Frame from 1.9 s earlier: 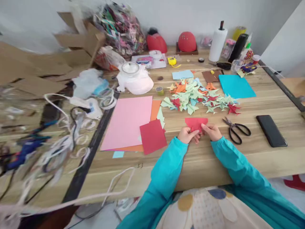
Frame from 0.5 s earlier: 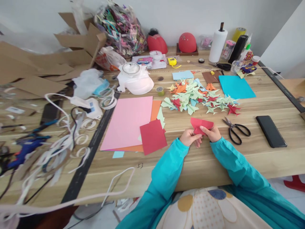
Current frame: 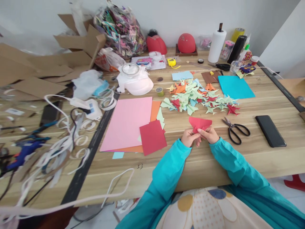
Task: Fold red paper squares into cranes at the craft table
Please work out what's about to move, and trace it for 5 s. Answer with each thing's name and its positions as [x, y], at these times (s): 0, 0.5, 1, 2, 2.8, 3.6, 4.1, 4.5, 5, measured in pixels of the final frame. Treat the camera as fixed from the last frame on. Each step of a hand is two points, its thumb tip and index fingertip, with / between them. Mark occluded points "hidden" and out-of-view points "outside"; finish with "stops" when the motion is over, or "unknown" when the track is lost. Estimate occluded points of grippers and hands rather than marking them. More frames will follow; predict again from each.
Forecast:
left hand: [203, 134]/[201, 137] [202, 134]/[201, 138] [205, 135]/[203, 139] [192, 126]/[194, 138] [192, 126]/[193, 135] [206, 136]/[202, 140] [204, 134]/[203, 138] [204, 133]/[201, 140] [197, 129]/[196, 138]
right hand: [198, 130]/[202, 139] [197, 132]/[202, 139] [200, 128]/[200, 133] [194, 137]/[198, 143] [194, 136]/[194, 141] [200, 131]/[197, 136] [201, 129]/[200, 139] [200, 130]/[202, 139] [197, 134]/[201, 142]

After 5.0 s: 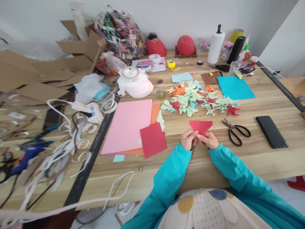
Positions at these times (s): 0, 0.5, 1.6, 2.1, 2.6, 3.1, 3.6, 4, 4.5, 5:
left hand: [197, 131]/[196, 140] [199, 132]/[198, 142] [198, 130]/[196, 140] [198, 130]/[195, 132] [203, 136]/[203, 128] [203, 136]/[205, 131] [192, 126]/[197, 134] [193, 128]/[197, 128] [196, 129]/[193, 127] [196, 129]/[193, 127]
right hand: [197, 136]/[201, 144] [195, 139]/[198, 146] [200, 131]/[202, 140] [205, 125]/[206, 135] [207, 124]/[206, 134] [209, 125]/[206, 136] [209, 124]/[206, 124] [204, 127]/[204, 127] [203, 129]/[203, 128] [203, 130]/[202, 127]

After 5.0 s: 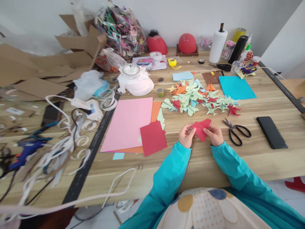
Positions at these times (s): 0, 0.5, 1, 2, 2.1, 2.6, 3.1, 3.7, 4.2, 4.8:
folded red paper: [201, 128] [203, 127] [199, 130] [197, 132] stops
left hand: [197, 128]/[193, 126] [200, 131]/[193, 123] [193, 128]/[194, 126] [195, 131]/[192, 130] [194, 132]/[193, 131] [194, 133]/[194, 133] [198, 136]/[199, 137] [193, 131]/[194, 131] [191, 130]/[192, 130] [192, 128]/[192, 130]
right hand: [203, 129]/[202, 126] [204, 128]/[205, 125] [205, 126]/[206, 123] [201, 131]/[200, 130] [201, 133]/[198, 130] [201, 133]/[198, 132] [201, 134]/[199, 132] [200, 130]/[199, 130] stops

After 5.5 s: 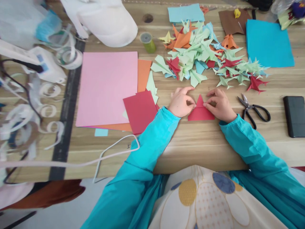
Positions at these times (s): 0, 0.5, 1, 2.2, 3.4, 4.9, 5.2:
left hand: [196, 105]/[194, 107] [196, 106]/[194, 108] [196, 106]/[194, 108] [196, 107]/[200, 103] [195, 117]/[201, 108] [199, 111]/[199, 109] [199, 112]/[199, 100]
right hand: [204, 104]/[206, 106] [204, 104]/[206, 106] [204, 104]/[205, 104] [205, 105]/[201, 105] [207, 112]/[202, 107] [206, 114]/[202, 112] [205, 113]/[204, 105]

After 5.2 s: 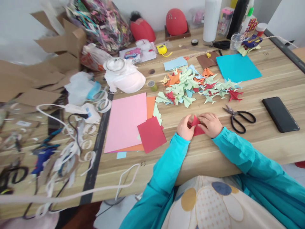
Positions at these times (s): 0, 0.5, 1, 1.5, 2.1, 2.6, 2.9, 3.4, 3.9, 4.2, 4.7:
folded red paper: [197, 127] [198, 127] [203, 122] [204, 123] [201, 121] [202, 122] [202, 123] [202, 124] [201, 126] [201, 127] [201, 122]
left hand: [194, 125]/[192, 115] [195, 124]/[194, 123] [198, 126]/[195, 123] [201, 131]/[198, 122] [196, 124]/[193, 125] [199, 126]/[197, 124] [198, 126]/[197, 128] [198, 126]/[196, 129] [198, 127]/[196, 130] [198, 127]/[196, 131] [199, 127]/[197, 123]
right hand: [199, 124]/[197, 118] [200, 123]/[201, 115] [199, 126]/[197, 123] [200, 125]/[199, 122] [210, 119]/[199, 121] [198, 125]/[200, 125] [198, 127]/[198, 126] [197, 129]/[199, 131] [198, 126]/[199, 127] [202, 120]/[198, 126] [199, 124]/[200, 127]

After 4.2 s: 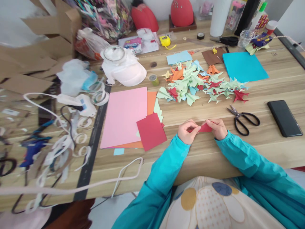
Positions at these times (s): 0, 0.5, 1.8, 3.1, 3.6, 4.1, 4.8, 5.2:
left hand: [202, 127]/[199, 131] [203, 127]/[201, 123] [195, 121]/[198, 124] [201, 125]/[199, 124] [201, 127]/[198, 123] [200, 124]/[200, 124] stops
right hand: [206, 120]/[201, 126] [203, 124]/[203, 127] [203, 126]/[203, 124] [200, 128]/[198, 127] [203, 123]/[201, 129] stops

